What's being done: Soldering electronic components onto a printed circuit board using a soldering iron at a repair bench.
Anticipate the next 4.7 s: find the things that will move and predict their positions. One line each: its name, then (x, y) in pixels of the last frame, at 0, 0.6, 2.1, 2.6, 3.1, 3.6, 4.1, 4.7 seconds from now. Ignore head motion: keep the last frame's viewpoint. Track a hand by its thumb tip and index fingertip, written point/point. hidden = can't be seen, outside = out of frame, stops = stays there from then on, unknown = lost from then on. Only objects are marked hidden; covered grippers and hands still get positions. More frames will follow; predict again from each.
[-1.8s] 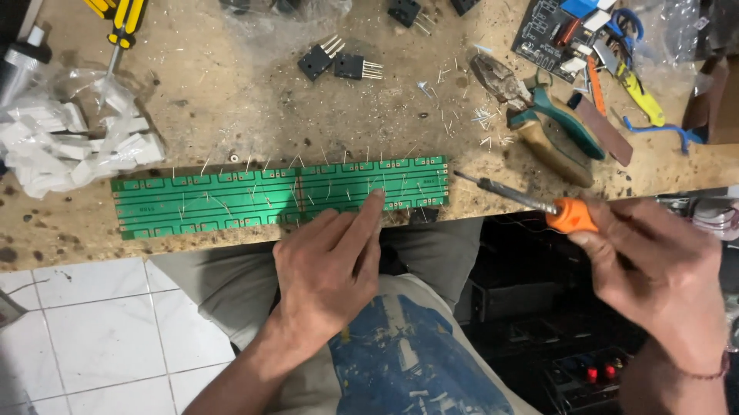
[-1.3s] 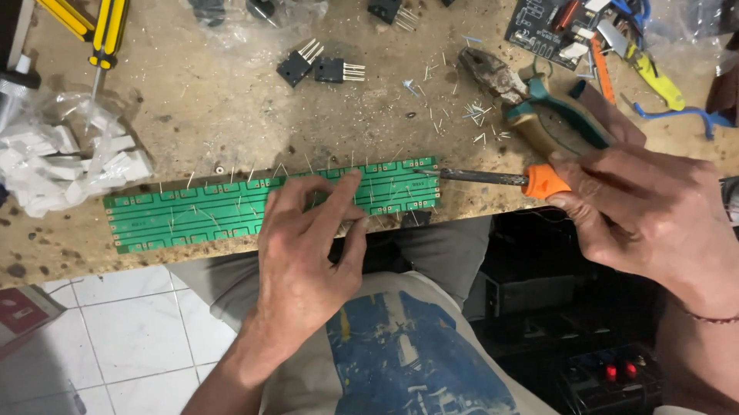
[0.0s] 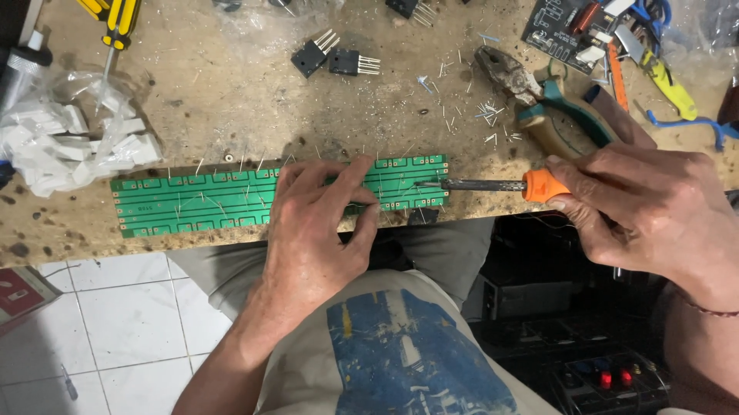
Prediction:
orange-handled soldering iron: (538, 186) (538, 186) (544, 203) (536, 200) stops
left hand: (370, 206)/(371, 158) (375, 203)/(376, 158) (382, 202)/(385, 158) (379, 202)/(386, 161) (378, 203)/(384, 161) (373, 202)/(376, 161) (377, 201)/(382, 159) (377, 201)/(384, 160)
right hand: (571, 191)/(556, 169) (574, 188)/(558, 175) (557, 218)/(565, 200) (553, 214)/(560, 202) stops

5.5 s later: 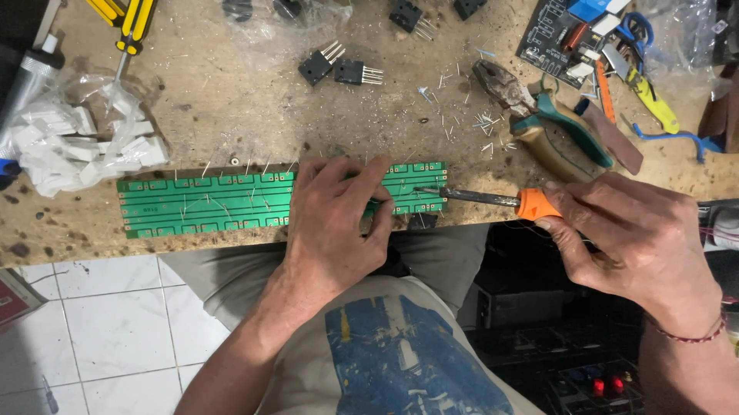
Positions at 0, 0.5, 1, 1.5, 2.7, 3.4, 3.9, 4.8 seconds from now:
orange-handled soldering iron: (531, 204) (556, 194) (550, 200) (532, 199) (530, 191) (529, 192) (527, 195) (524, 203)
long green circuit board: (283, 201) (282, 201) (279, 201) (265, 200) (271, 201) stops
left hand: (382, 203)/(393, 163) (370, 197)/(369, 162) (380, 199)/(383, 164) (355, 197)/(351, 166) (391, 179)/(392, 145) (391, 177)/(396, 146) (394, 175)/(400, 142) (330, 200)/(339, 163)
right hand: (547, 216)/(550, 199) (568, 210)/(580, 194) (562, 215)/(575, 196) (547, 212)/(559, 199) (538, 202)/(552, 200) (542, 203)/(551, 200) (539, 204)/(551, 203) (541, 217)/(544, 213)

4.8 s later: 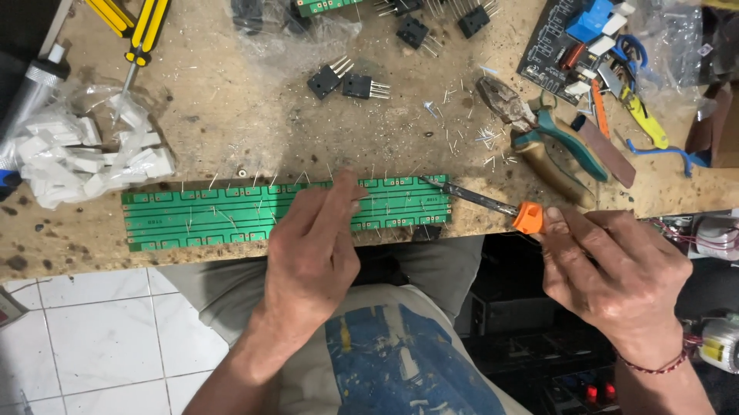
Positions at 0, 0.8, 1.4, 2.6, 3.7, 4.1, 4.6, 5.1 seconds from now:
orange-handled soldering iron: (528, 217) (549, 216) (531, 218) (533, 217) (522, 218) stops
long green circuit board: (286, 213) (294, 212) (296, 213) stops
left hand: (339, 213)/(351, 178) (339, 209)/(344, 201) (353, 204)/(382, 186) (337, 202)/(375, 186) (358, 204)/(378, 203) (359, 202)/(378, 203) (361, 200)/(381, 202) (368, 196)/(386, 200)
right hand: (544, 231)/(548, 226) (556, 233)/(570, 222) (536, 229)/(550, 223) (540, 232)/(553, 222) (529, 232)/(542, 223) (526, 230)/(535, 220) (531, 229)/(535, 218) (533, 230)/(534, 218)

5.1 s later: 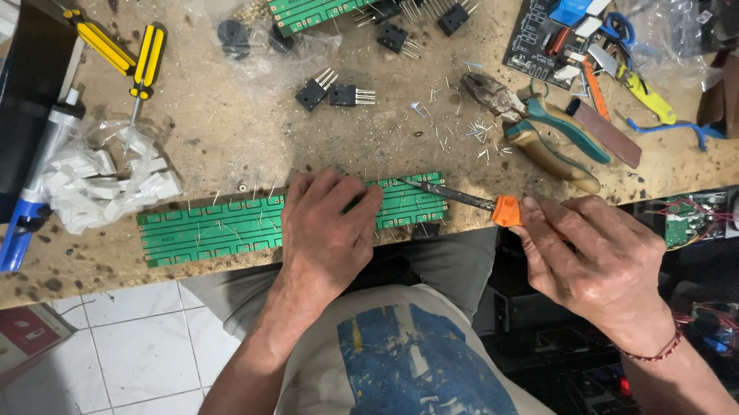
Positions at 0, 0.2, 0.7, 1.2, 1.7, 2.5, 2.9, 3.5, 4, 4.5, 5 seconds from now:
orange-handled soldering iron: (506, 211) (505, 211) (503, 213) (524, 212) (506, 214) (505, 215) (508, 212) (512, 209) (507, 209) (510, 209) (519, 209)
left hand: (359, 200)/(375, 201) (358, 202)/(373, 200) (315, 202)/(339, 184) (337, 199)/(337, 193) (347, 199)/(344, 193) (348, 199)/(344, 190) (344, 200)/(342, 193) (340, 197)/(337, 197) (347, 200)/(346, 197) stops
right hand: (521, 219)/(522, 207) (522, 221)/(523, 207) (522, 224)/(520, 211) (533, 222)/(543, 221) (517, 224)/(528, 220) (525, 229)/(521, 218) (526, 226)/(528, 206) (528, 229)/(535, 204) (521, 225)/(531, 209) (521, 226)/(532, 208) (528, 228)/(541, 211)

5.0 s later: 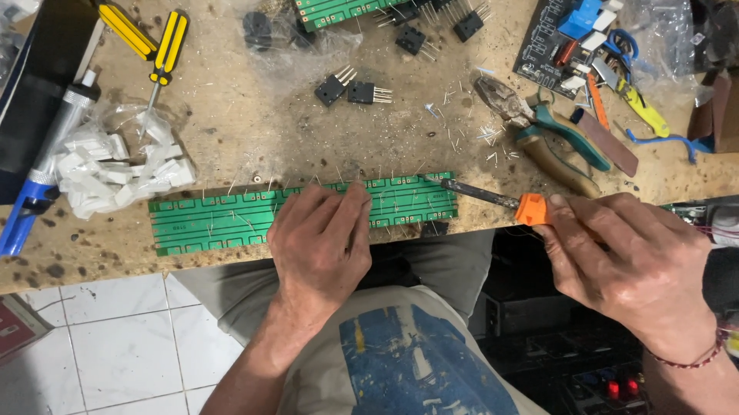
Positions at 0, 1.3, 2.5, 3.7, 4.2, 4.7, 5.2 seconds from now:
orange-handled soldering iron: (531, 209) (546, 214) (492, 293) (480, 287) (478, 283) stops
long green circuit board: (305, 213) (288, 202) (312, 207) (332, 219) stops
left hand: (366, 192)/(365, 191) (352, 190)/(354, 190) (345, 191)/(348, 177) (394, 201)/(402, 180) (394, 202)/(405, 178) (396, 205)/(410, 178) (399, 204)/(414, 177)
right hand: (540, 227)/(553, 212) (548, 232)/(570, 215) (503, 327)/(505, 296) (492, 320)/(495, 292) stops

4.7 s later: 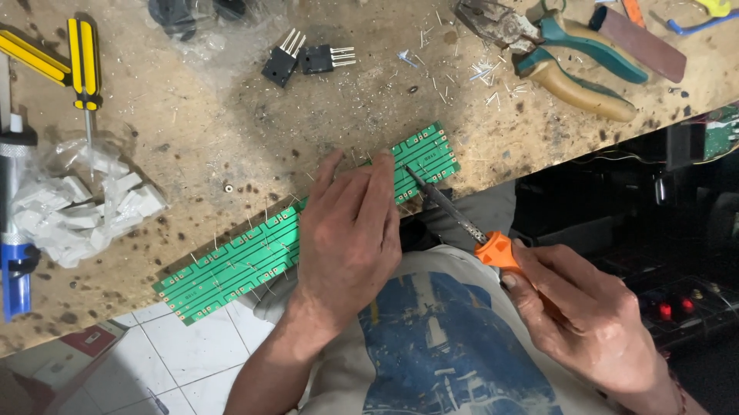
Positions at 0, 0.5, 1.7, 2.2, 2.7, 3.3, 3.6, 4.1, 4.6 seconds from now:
orange-handled soldering iron: (495, 250) (495, 249) (501, 251) (506, 248) (524, 247) (508, 242) (506, 243) (507, 242) (502, 250)
left hand: (382, 187)/(390, 156) (385, 185)/(393, 154) (384, 180)/(391, 152) (386, 178)/(390, 155) (386, 184)/(382, 162) (391, 176)/(394, 155) (394, 176)/(397, 152) (395, 174)/(397, 152) (392, 179)/(385, 160)
right hand: (514, 284)/(511, 257) (513, 286)/(511, 257) (521, 296)/(517, 257) (530, 302)/(527, 255) (550, 298)/(554, 259) (533, 295)/(529, 249) (533, 296)/(527, 249) (534, 295)/(526, 248) (527, 306)/(522, 266)

